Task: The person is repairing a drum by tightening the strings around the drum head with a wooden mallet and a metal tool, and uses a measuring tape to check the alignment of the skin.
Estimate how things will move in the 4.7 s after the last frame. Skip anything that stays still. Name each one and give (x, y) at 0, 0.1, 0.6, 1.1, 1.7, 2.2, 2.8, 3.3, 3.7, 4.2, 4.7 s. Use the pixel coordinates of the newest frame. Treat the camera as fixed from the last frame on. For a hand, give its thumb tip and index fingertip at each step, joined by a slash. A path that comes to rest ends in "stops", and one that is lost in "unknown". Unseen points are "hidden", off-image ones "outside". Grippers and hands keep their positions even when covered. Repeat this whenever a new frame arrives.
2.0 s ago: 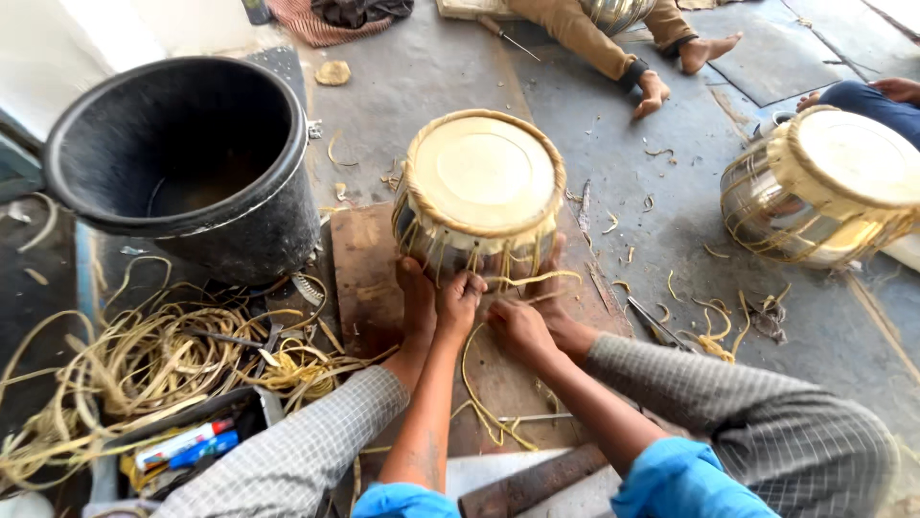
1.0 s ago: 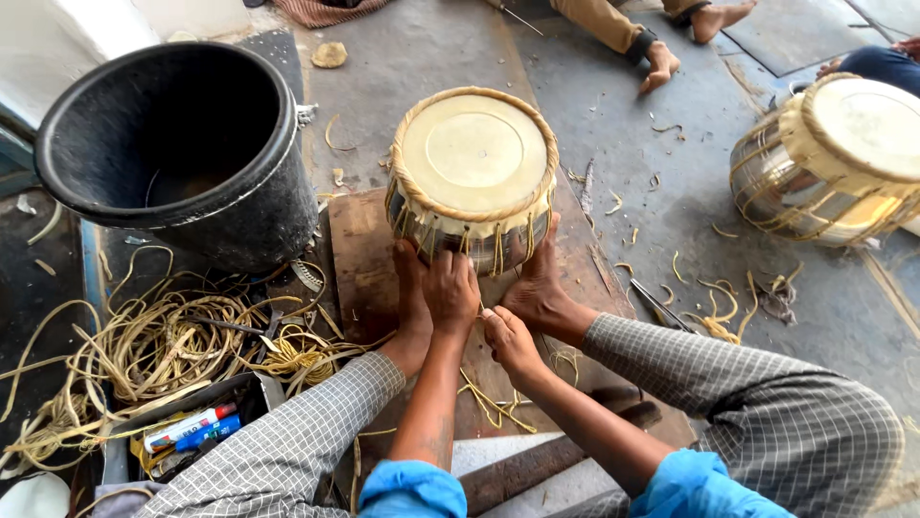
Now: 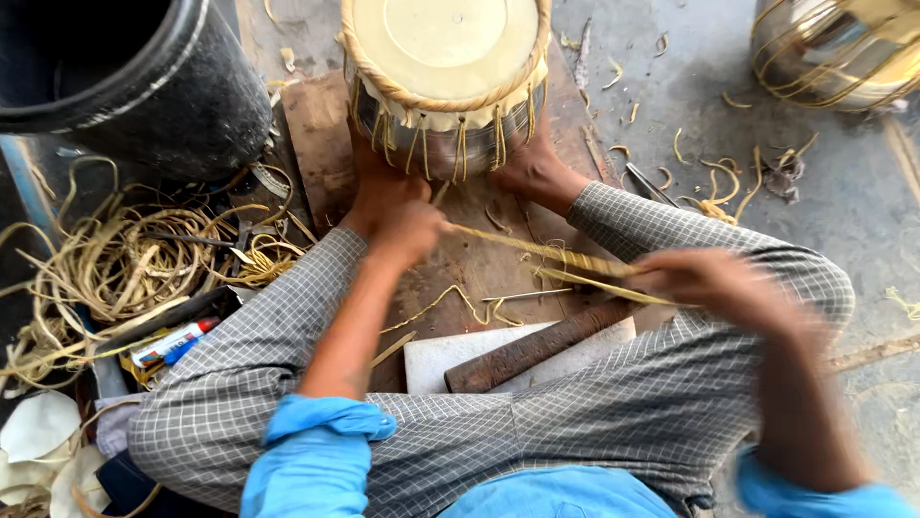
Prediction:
tabla drum with braided rim and thin yellow strings: (446, 65) (446, 65) (446, 65) (446, 65) (446, 65) (446, 65) (421, 28) stops
twisted yellow cord: (553, 255) (596, 214) outside (500, 157) (459, 174) (444, 210) (521, 215) (481, 193) (501, 200) (516, 194) (533, 82)
left hand: (442, 226)/(436, 230) (421, 208)/(419, 208) (321, 105)/(323, 125) (416, 176)/(424, 157) (402, 186)/(399, 178) (430, 261)/(428, 250) (505, 69)/(505, 25) (384, 92)/(427, 81) (492, 71)/(492, 32) (451, 150)/(476, 114) (498, 109)/(499, 108)
right hand: (659, 296)/(642, 272) (756, 232)/(737, 225) outside (499, 229)/(487, 220) (521, 192)/(517, 186) (447, 295)/(452, 290) (576, 277)/(567, 287) (565, 241)/(556, 251) (569, 243)/(575, 260) (598, 228)/(587, 226) (548, 74)/(544, 58)

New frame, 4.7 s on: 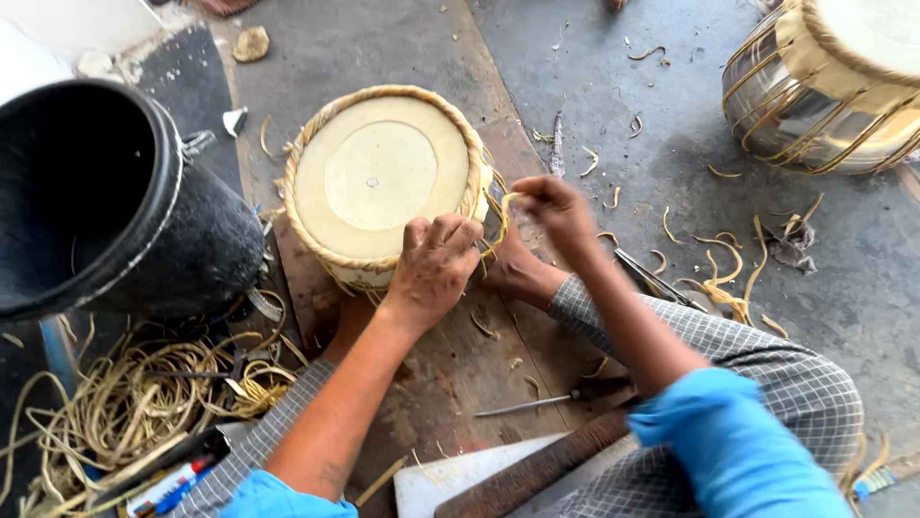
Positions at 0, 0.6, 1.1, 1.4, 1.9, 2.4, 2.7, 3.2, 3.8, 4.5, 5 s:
tabla drum with braided rim and thin yellow strings: (388, 190) (374, 184) (378, 189) (373, 182) (373, 218) (360, 204) (362, 221) (371, 258) (391, 268) stops
twisted yellow cord: (502, 223) (501, 215) (499, 217) (492, 219) (493, 274) (387, 278) (370, 273) (366, 265) (442, 252) stops
dark wooden mallet stick: (535, 470) (535, 470) (535, 470) (535, 470) (535, 470) (535, 470) (535, 470) (535, 470) (535, 470) (566, 455) (553, 487)
metal awl with wooden handle: (558, 400) (558, 400) (558, 400) (558, 400) (558, 400) (558, 400) (558, 400) (558, 400) (558, 400) (558, 400) (552, 357)
left hand: (470, 257)/(470, 255) (468, 255)/(471, 251) (470, 258)/(471, 248) (466, 251)/(472, 242) (483, 253)/(475, 216) (472, 241)/(469, 206) (477, 235)/(469, 205) (474, 232)/(471, 201) (481, 364)/(471, 335) (539, 516)/(525, 460) outside/(497, 476)
right hand: (521, 201)/(514, 189) (497, 207)/(502, 206) (501, 219)/(506, 207) (490, 287)/(494, 286) (503, 299)/(499, 289) (493, 238)/(493, 230) (498, 228)/(503, 231) (479, 235)/(499, 224) (537, 365)/(530, 344) (625, 251)/(629, 221) (584, 377)/(570, 361)

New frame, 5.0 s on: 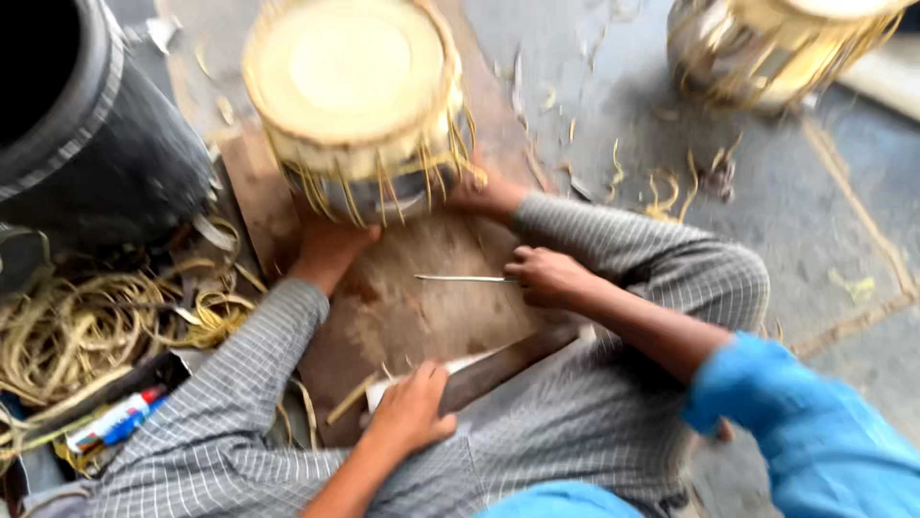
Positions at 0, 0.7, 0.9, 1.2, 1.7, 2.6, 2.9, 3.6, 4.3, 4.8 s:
tabla drum with braided rim and thin yellow strings: (359, 101) (359, 101) (359, 101) (370, 99) (375, 121) (352, 122) (356, 124) (363, 133) (350, 130) (357, 136)
dark wooden mallet stick: (496, 368) (476, 362) (469, 324) (539, 263) (571, 184) outside (482, 107) (503, 38) outside (495, 67)
metal awl with wooden handle: (496, 279) (750, 269) stops
left hand: (451, 417)/(445, 372) (464, 383)/(433, 323) (416, 297)/(405, 241) (280, 95)/(232, 67) (294, 119)/(235, 86) (269, 137)/(225, 101) (283, 131)/(229, 106) (268, 125)/(248, 95) (273, 158)/(235, 127) (247, 89)/(224, 68)
right hand: (525, 289)/(513, 275) (544, 349)/(509, 271) (534, 335)/(503, 247) (544, 303)/(531, 245) (587, 194)/(540, 188) (521, 107)/(582, 33) (495, 161)/(519, 80) (507, 78)/(520, 5) (536, 46)/outside (504, 120)/(532, 22)

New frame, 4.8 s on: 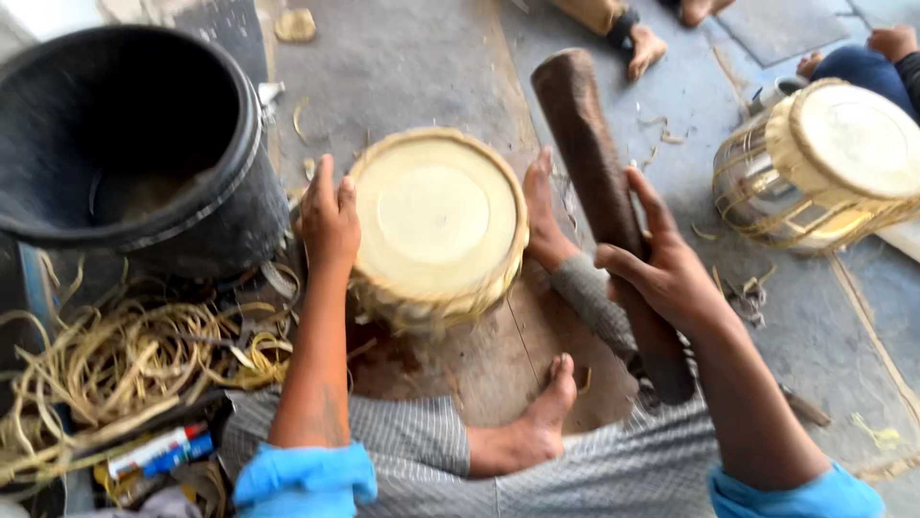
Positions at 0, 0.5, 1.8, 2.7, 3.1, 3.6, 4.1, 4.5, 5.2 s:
tabla drum with braided rim and thin yellow strings: (434, 230) (440, 250) (434, 237) (435, 245) (436, 244) (453, 252) (452, 254) (448, 259) (439, 260)
dark wooden mallet stick: (614, 227) (592, 266) (560, 186) (518, 170) (480, 160) (443, 184) (802, 83) (790, 130) (564, 241)
left hand: (347, 184)/(326, 160) (353, 204)/(346, 182) (349, 223)/(335, 194) (351, 208)/(347, 182) (353, 206)/(350, 180) (367, 207)/(351, 182) (373, 209)/(369, 195) (366, 211)/(364, 197) (354, 234)/(348, 209)
right hand: (600, 258)/(633, 174) (549, 254)/(556, 190) (541, 200)/(539, 130) (486, 184)/(484, 122) (459, 159)/(478, 113) (423, 208)/(400, 140) (799, 28)/(792, 43) (754, 138)/(754, 141) (564, 254)/(576, 177)

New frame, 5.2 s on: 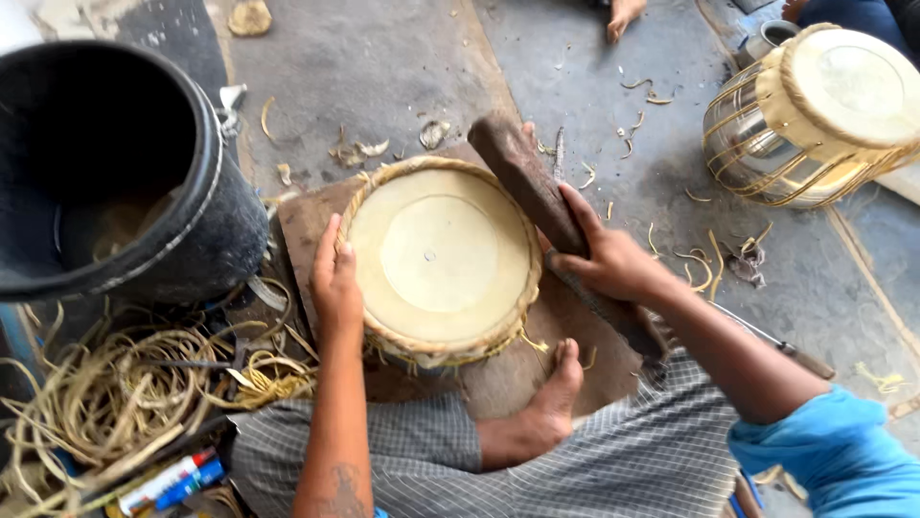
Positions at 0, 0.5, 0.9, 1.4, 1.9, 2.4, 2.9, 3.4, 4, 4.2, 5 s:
tabla drum with braided rim and thin yellow strings: (440, 263) (447, 252) (449, 261) (448, 261) (466, 277) (457, 271) (460, 275) (453, 272) (458, 251) (460, 257) (443, 261)
dark wooden mallet stick: (568, 237) (598, 254) (648, 179) (520, 193) (475, 193) (672, 191) (651, 252) (615, 319) (630, 362) (652, 363) (682, 208)
left hand: (350, 246)/(341, 220) (340, 233)/(358, 189) (367, 213)/(366, 187) (369, 210)/(366, 185) (371, 239)/(348, 213) (367, 252)/(356, 220) (373, 275)/(356, 242) (375, 298)/(347, 264) (353, 193)/(337, 168) (349, 219)/(317, 188) (371, 277)/(339, 249)
right hand: (568, 251)/(576, 170) (587, 276)/(600, 196) (614, 217)/(627, 200) (509, 197)/(511, 143) (461, 220)/(439, 145) (634, 224)/(692, 139) (625, 280)/(640, 248) (595, 330)/(629, 261) (620, 367)/(642, 307) (640, 373)/(666, 311) (649, 273)/(705, 196)

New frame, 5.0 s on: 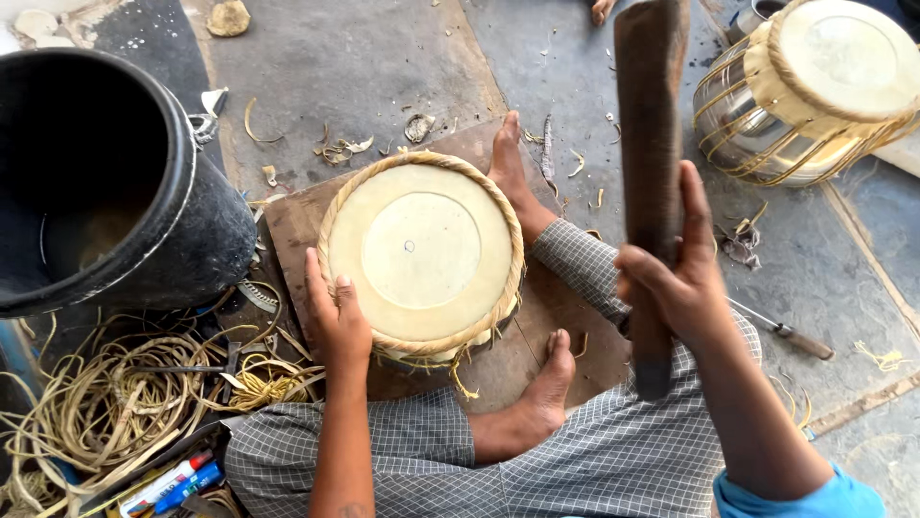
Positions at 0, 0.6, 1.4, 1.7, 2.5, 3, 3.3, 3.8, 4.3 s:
tabla drum with braided rim and thin yellow strings: (420, 259) (427, 262) (402, 244) (388, 242) (382, 236) (432, 263) (412, 263) (421, 286) (402, 297)
dark wooden mallet stick: (651, 194) (531, 184) (819, 281) (795, 409) (784, 402) stops
metal divider compass: hidden hidden hidden hidden (671, 280) (672, 289) (672, 295) (729, 233) (275, 420)
left hand: (345, 280)/(312, 253) (341, 274)/(317, 244) (329, 276)/(302, 243) (317, 268)/(291, 238) (327, 282)/(282, 259) (421, 290)/(348, 250) (455, 233)/(417, 190) (330, 259)/(324, 229) (254, 184)/(271, 192)
right hand: (620, 262)/(674, 181) (509, 197)/(487, 110) (784, 307)/(852, 237) (777, 414)/(823, 386) (659, 348)/(660, 333) (688, 297)/(686, 277) (667, 329)/(676, 322) (722, 259)/(728, 241) (303, 512)/(303, 451)

